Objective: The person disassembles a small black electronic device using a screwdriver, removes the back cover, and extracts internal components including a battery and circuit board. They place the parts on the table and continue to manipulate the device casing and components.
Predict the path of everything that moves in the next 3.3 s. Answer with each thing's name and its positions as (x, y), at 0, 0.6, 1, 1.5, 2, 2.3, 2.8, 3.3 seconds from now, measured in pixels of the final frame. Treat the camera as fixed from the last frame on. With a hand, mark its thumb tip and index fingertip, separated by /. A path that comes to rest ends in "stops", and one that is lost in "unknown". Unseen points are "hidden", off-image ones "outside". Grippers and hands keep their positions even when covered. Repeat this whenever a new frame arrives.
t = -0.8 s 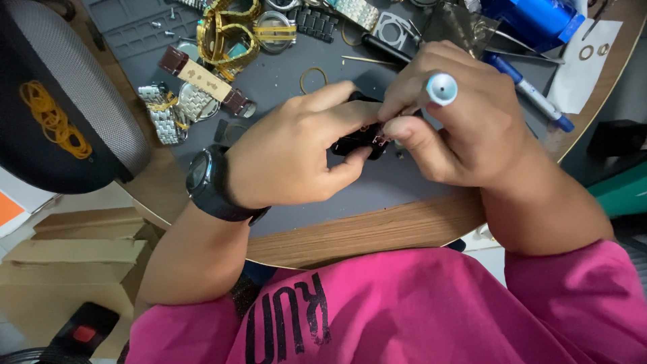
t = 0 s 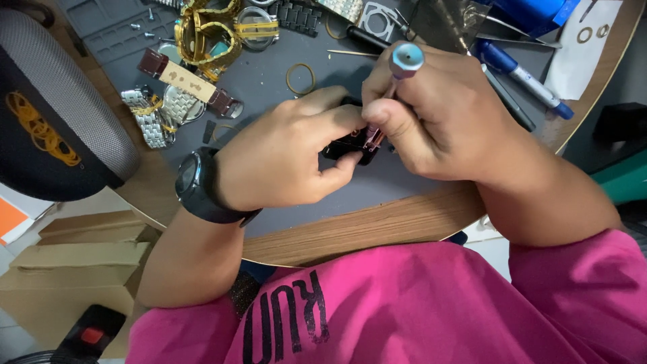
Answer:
black plastic device casing: (351, 136) (351, 116) (308, 56) (321, 78) (320, 81) (324, 123) (319, 120) (283, 56)
screwdriver with light blue cap: (396, 83) (441, 74) (463, 70) (409, 107) (435, 113) (444, 113) (371, 142) (400, 144)
small circuit board with copper coil: (372, 139) (378, 125) (339, 52) (352, 74) (370, 71) (379, 90) (374, 119) (369, 143)
left hand: (353, 152)/(369, 133) (351, 134)/(382, 100) (321, 81)/(321, 19) (334, 101)/(342, 43) (329, 103)/(328, 13) (330, 142)/(331, 89) (325, 137)/(315, 89) (302, 66)/outside
right hand: (377, 99)/(375, 109) (466, 50)/(436, 67) (405, 77)/(413, 44) (364, 88)/(360, 68) (389, 91)/(388, 69) (397, 98)/(394, 81) (377, 143)/(366, 117) (392, 153)/(377, 122)

